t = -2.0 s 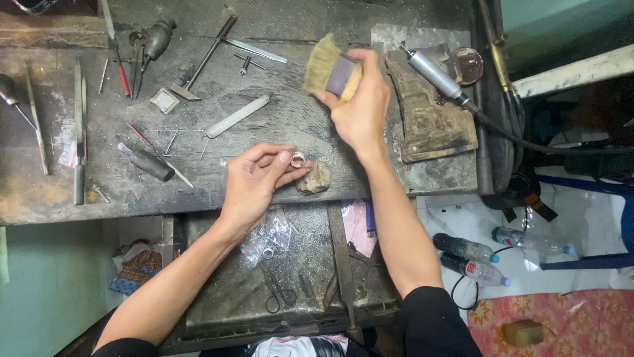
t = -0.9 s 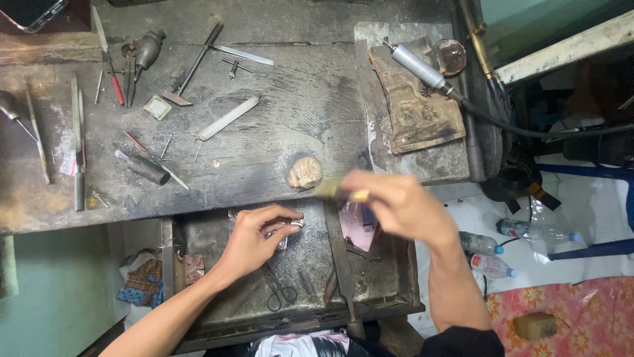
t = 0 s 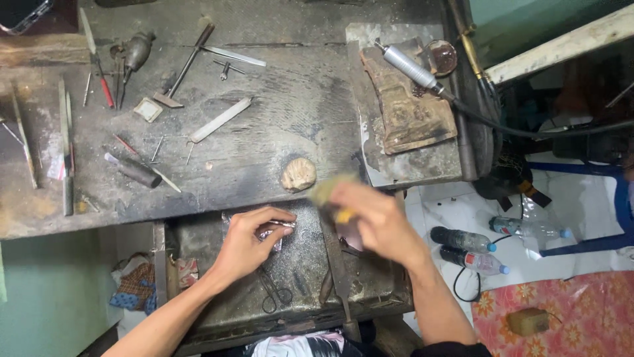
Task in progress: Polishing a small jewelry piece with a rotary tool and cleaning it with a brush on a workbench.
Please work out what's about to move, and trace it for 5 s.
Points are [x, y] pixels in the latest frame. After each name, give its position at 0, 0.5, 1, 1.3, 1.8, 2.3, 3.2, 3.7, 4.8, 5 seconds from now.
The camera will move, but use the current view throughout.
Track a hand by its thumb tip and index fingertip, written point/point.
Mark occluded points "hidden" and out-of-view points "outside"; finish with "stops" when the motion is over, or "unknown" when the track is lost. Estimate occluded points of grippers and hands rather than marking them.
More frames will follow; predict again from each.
wide bristle brush with yellow handle: [332, 198] [285, 124] [259, 162] [242, 187] [240, 191] [289, 219] [304, 185] [301, 204] [334, 176] [344, 176]
small silver ring: [288, 224] [285, 232] [279, 231] hidden hidden hidden [289, 243] hidden [283, 240] [285, 237]
left hand: [290, 229]/[294, 221] [287, 234]/[292, 234] [281, 231]/[283, 231] [277, 231]/[281, 233] [279, 243]/[284, 245] [278, 250]/[286, 252] [283, 248]/[291, 245] [284, 248]/[292, 244] [280, 244]/[286, 241] [282, 241]/[287, 240]
right hand: [346, 205]/[309, 195] [269, 150]/[261, 125] [266, 171]/[232, 144] [283, 200]/[261, 188] [265, 203]/[253, 204] [324, 225]/[287, 218] [334, 204]/[305, 194] [313, 221]/[294, 211] [360, 179]/[319, 185] [368, 185]/[331, 180]

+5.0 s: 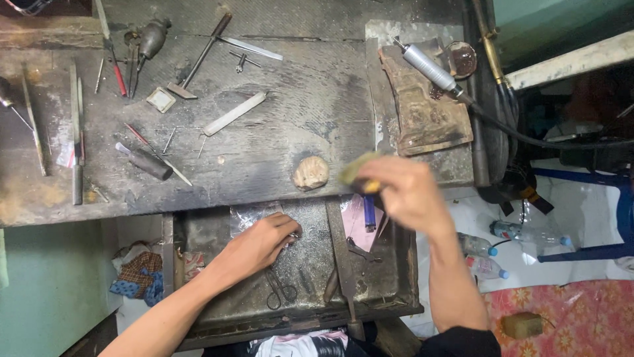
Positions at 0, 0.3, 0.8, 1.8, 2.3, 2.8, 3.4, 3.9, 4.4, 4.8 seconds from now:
wide bristle brush with yellow handle: [360, 177] [371, 125] [332, 147] [252, 193] [309, 228] [329, 230] [343, 216] [355, 151] [327, 90] [327, 90]
small silver ring: [295, 234] [293, 234] hidden hidden hidden hidden [298, 235] [300, 173] [317, 134] [322, 144]
left hand: [292, 238]/[296, 237] [291, 239]/[295, 238] [287, 236]/[292, 233] [287, 242]/[296, 239] [289, 238]/[297, 225] [287, 254]/[299, 234] [296, 235]/[305, 239] [303, 180]/[300, 172] [315, 137]/[316, 127] [320, 145]/[325, 128]
right hand: [384, 187]/[347, 180] [375, 140]/[377, 120] [286, 149]/[273, 109] [284, 197]/[255, 191] [327, 239]/[326, 220] [341, 243]/[348, 215] [351, 226]/[359, 201] [366, 165]/[375, 132] [322, 137]/[320, 130] [321, 150]/[329, 140]

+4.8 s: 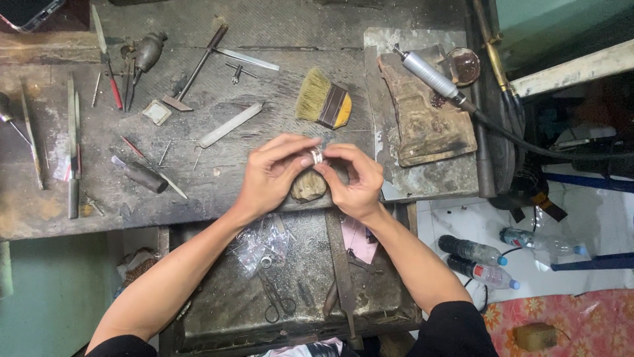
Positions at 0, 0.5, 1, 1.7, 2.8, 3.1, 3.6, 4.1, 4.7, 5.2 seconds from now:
small silver ring: [316, 156] [317, 158] [315, 156] [311, 156] [313, 156] [314, 156] [313, 155] [308, 156] [309, 167] [309, 167]
silver rotary tool with flexible shaft: [430, 75] [430, 75] [430, 75] [430, 75] [430, 75] [430, 75] [430, 75] [425, 72] [436, 77] [403, 137]
left hand: [314, 157]/[319, 140] [311, 157]/[316, 146] [310, 158]/[314, 144] [316, 164]/[312, 144] [312, 159]/[311, 152] [310, 159]/[309, 148] [310, 158]/[309, 149] [315, 167]/[309, 149] [309, 175]/[313, 162] [306, 173]/[311, 162]
right hand: [315, 162]/[323, 152] [314, 161]/[322, 153] [312, 159]/[320, 152] [316, 156]/[312, 158] [315, 159]/[318, 154] [315, 158]/[317, 152] [316, 156]/[317, 149] [434, 81]/[462, 69] [452, 65]/[442, 71] [418, 118]/[431, 104]

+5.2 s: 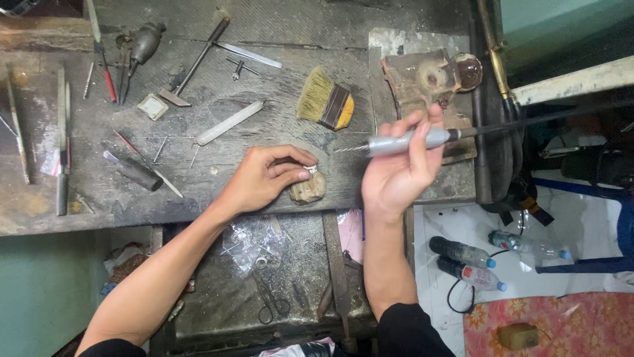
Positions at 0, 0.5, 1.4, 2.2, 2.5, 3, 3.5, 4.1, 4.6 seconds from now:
silver rotary tool with flexible shaft: [408, 142] [393, 168] [378, 177] [373, 175] [372, 175] [370, 175] [368, 175] [369, 173] [385, 179]
right hand: [425, 124]/[438, 109] [441, 155]/[403, 165] [400, 159]/[375, 175] [377, 149]/[364, 169] [368, 147]/[362, 170] [364, 147]/[359, 170] [360, 148]/[356, 171] [362, 145]/[359, 168] [407, 160]/[382, 180]

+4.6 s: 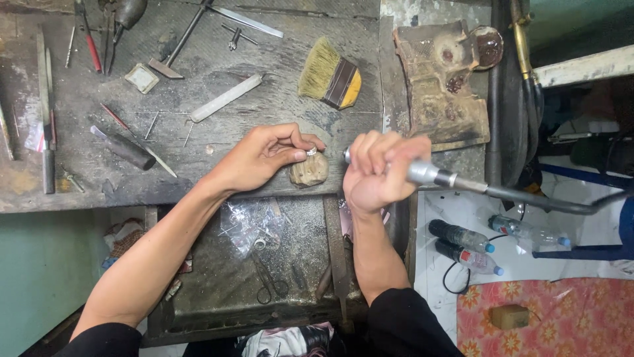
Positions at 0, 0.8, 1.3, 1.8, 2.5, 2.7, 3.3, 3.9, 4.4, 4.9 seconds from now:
silver rotary tool with flexible shaft: [394, 167] [376, 164] [373, 163] [371, 164] [395, 165] [391, 157] [375, 168] [373, 173] [375, 168] [373, 168]
right hand: [418, 145]/[390, 165] [373, 135]/[371, 163] [363, 133]/[363, 163] [361, 136]/[363, 164] [403, 138]/[395, 163] [415, 129]/[391, 154] [380, 144]/[379, 169] [369, 154]/[369, 174] [361, 149]/[366, 169] [358, 147]/[365, 170]

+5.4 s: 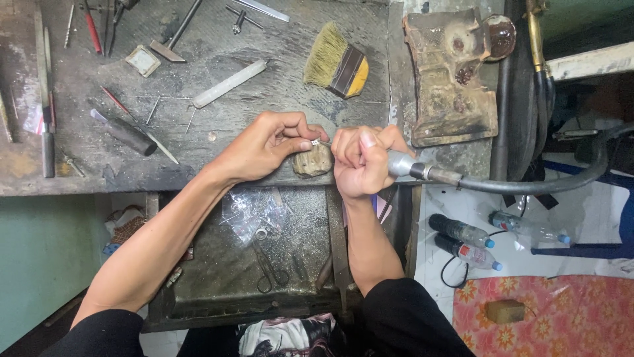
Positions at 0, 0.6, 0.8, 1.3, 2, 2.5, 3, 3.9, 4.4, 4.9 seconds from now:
silver rotary tool with flexible shaft: [377, 159] [386, 158] [385, 158] [382, 153] [378, 157] [380, 156] [391, 160] [386, 156] stops
right hand: [365, 135]/[369, 159] [379, 133]/[380, 156] [379, 132]/[380, 158] [374, 124]/[377, 150] [367, 130]/[371, 154] [370, 130]/[373, 154] [387, 136]/[386, 157] [378, 131]/[382, 155] [369, 130]/[373, 154] [371, 132]/[375, 156]

